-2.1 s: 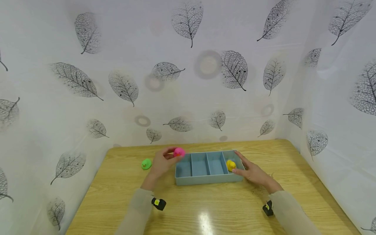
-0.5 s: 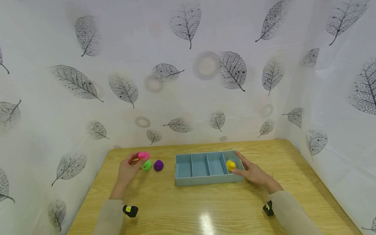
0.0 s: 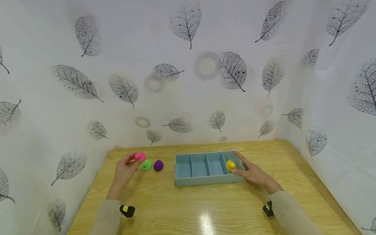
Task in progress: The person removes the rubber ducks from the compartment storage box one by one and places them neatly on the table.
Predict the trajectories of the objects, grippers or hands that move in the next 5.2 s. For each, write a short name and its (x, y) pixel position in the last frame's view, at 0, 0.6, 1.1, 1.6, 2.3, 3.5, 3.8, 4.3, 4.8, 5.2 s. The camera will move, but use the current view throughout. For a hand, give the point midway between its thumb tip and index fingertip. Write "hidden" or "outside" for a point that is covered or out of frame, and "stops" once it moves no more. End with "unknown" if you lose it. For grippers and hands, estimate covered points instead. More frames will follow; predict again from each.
pink rubber duck: (140, 157) (136, 160) (135, 162) stops
left hand: (140, 157) (135, 159) (133, 163) (135, 163) (134, 164) (133, 165) (130, 163) (137, 149) (157, 150) (171, 150)

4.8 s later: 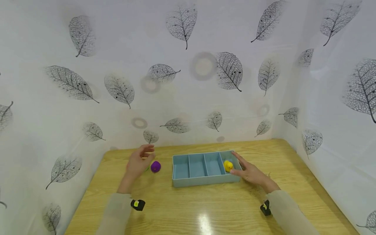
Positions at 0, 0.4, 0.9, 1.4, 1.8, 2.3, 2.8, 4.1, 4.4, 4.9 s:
left hand: (154, 151) (168, 151) (192, 152) (213, 157) (218, 159) (223, 159) (226, 159) (230, 166) stops

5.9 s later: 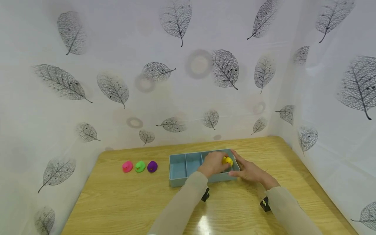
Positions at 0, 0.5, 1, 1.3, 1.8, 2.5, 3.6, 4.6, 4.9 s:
yellow rubber duck: (227, 161) (224, 157) (218, 153) (216, 153) (209, 151) (194, 152) (165, 152) (138, 153) (131, 153)
left hand: (229, 162) (227, 156) (221, 153) (218, 152) (210, 151) (196, 152) (165, 152) (138, 153) (130, 154)

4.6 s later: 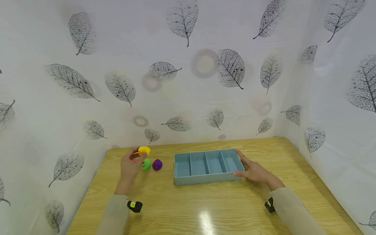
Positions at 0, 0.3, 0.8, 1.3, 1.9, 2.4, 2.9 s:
yellow rubber duck: (144, 151) (137, 151) (127, 154) (121, 156) (119, 159) (120, 164) (122, 165)
left hand: (143, 151) (136, 152) (126, 155) (119, 157) (117, 160) (118, 166) (119, 166)

